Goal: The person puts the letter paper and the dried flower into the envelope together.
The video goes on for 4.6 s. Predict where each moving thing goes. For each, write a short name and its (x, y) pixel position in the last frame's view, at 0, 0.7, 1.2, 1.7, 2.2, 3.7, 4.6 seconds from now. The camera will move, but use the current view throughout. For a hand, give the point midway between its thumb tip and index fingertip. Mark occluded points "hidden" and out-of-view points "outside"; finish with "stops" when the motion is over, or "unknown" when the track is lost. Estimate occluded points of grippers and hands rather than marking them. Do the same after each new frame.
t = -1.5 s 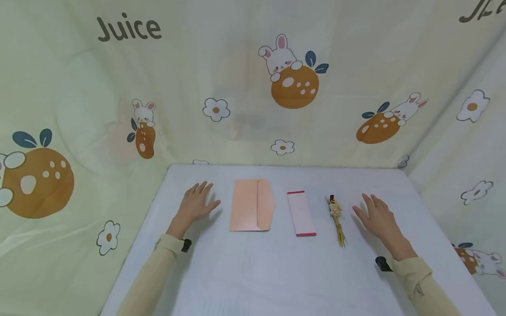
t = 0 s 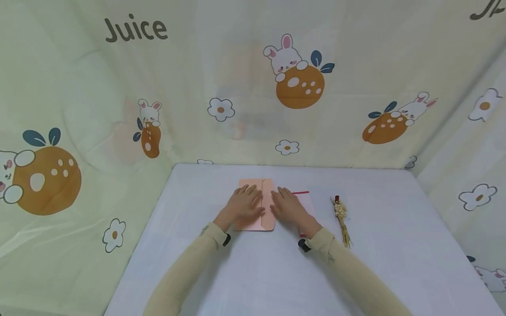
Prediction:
white letter paper with red edges: (305, 212) (305, 212) (305, 212) (305, 212) (305, 212) (291, 206) (267, 202)
right hand: (280, 197) (275, 203) (275, 202) (284, 200) (308, 192) (305, 183) (279, 181)

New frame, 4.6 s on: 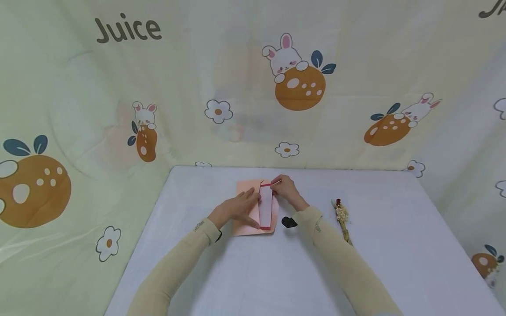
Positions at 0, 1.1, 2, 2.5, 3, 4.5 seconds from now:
dried flower bouquet: (343, 221) (343, 221) (343, 221) (343, 222) (333, 220) (265, 203)
right hand: (279, 184) (268, 187) (331, 186) (347, 207) (341, 205) (272, 190)

